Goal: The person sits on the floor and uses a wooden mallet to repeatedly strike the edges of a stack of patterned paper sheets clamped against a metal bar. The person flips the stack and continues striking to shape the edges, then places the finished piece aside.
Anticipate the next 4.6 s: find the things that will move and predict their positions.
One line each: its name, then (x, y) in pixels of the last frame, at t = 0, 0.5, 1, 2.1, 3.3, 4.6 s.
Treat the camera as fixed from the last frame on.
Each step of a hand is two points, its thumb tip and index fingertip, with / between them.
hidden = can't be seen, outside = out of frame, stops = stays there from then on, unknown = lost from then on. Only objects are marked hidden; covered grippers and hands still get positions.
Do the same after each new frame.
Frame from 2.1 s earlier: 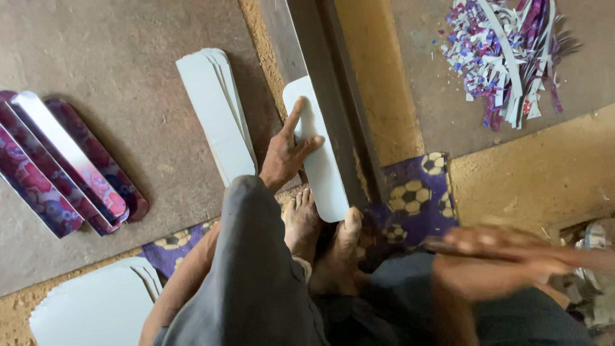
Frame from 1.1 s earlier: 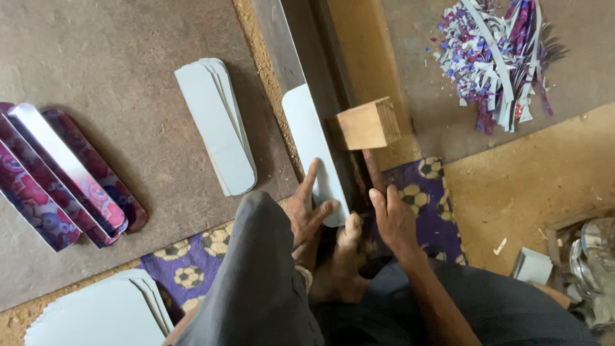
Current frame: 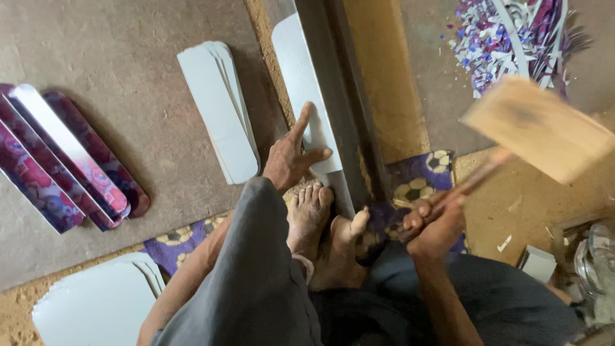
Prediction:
wooden mallet: (529, 137) (375, 123) (378, 130) (374, 156) (425, 190) (392, 94)
white sheet with rounded corners: (307, 94) (311, 109) (311, 112) (302, 96) (308, 93) (324, 138)
left hand: (329, 155)/(305, 103) (334, 170)/(311, 120) (325, 163)/(305, 145) (323, 160)/(319, 141) (323, 160)/(320, 144) (301, 74)/(305, 67)
right hand: (445, 199)/(420, 206) (424, 181)/(403, 190) (391, 192)/(395, 199) (422, 228)/(428, 223) (415, 242)/(417, 237) (398, 177)/(392, 190)

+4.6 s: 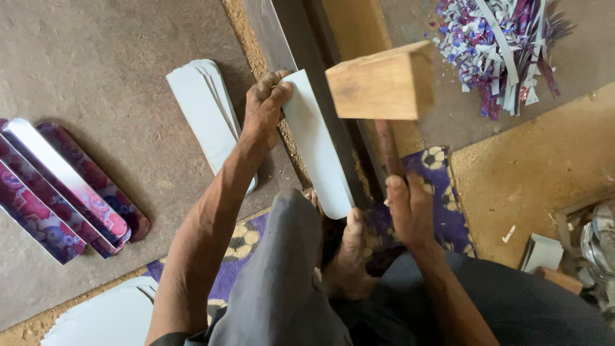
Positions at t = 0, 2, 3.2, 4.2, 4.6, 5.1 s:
wooden mallet: (381, 96) (353, 129) (596, 110) (477, 124) (397, 91) (447, 59)
left hand: (289, 84)/(292, 76) (299, 67)/(298, 77) (293, 84)/(290, 85) stops
right hand: (394, 177)/(389, 190) (403, 204)/(403, 202) (495, 197)/(457, 191) (448, 208)/(427, 219) (401, 170)/(392, 191) (411, 141)/(390, 158)

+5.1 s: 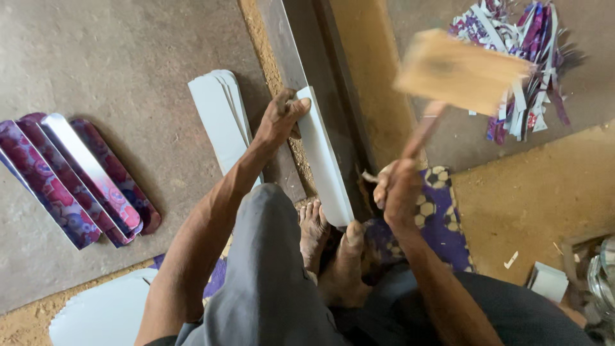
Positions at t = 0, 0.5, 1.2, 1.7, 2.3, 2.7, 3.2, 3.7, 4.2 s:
wooden mallet: (454, 83) (365, 107) (571, 264) (398, 160) (554, 142) (480, 167) (484, 160) (486, 145) (417, 109)
white sheet with rounded corners: (322, 157) (323, 157) (309, 113) (308, 113) (308, 113) (309, 113) (308, 112) (315, 136) (316, 136)
left hand: (308, 97)/(304, 98) (312, 119)/(287, 93) (330, 178)/(307, 127) (331, 177)/(308, 123) (331, 174)/(306, 127) (329, 177)/(306, 130) (310, 137)/(293, 117) (316, 144)/(319, 141) (315, 142)/(320, 139)
right hand: (415, 159)/(394, 173) (381, 173)/(379, 192) (499, 253)/(466, 233) (415, 232)/(407, 236) (455, 204)/(430, 209) (418, 230)/(405, 235) (450, 229)/(429, 237) (440, 219)/(416, 228) (403, 181)/(388, 192)

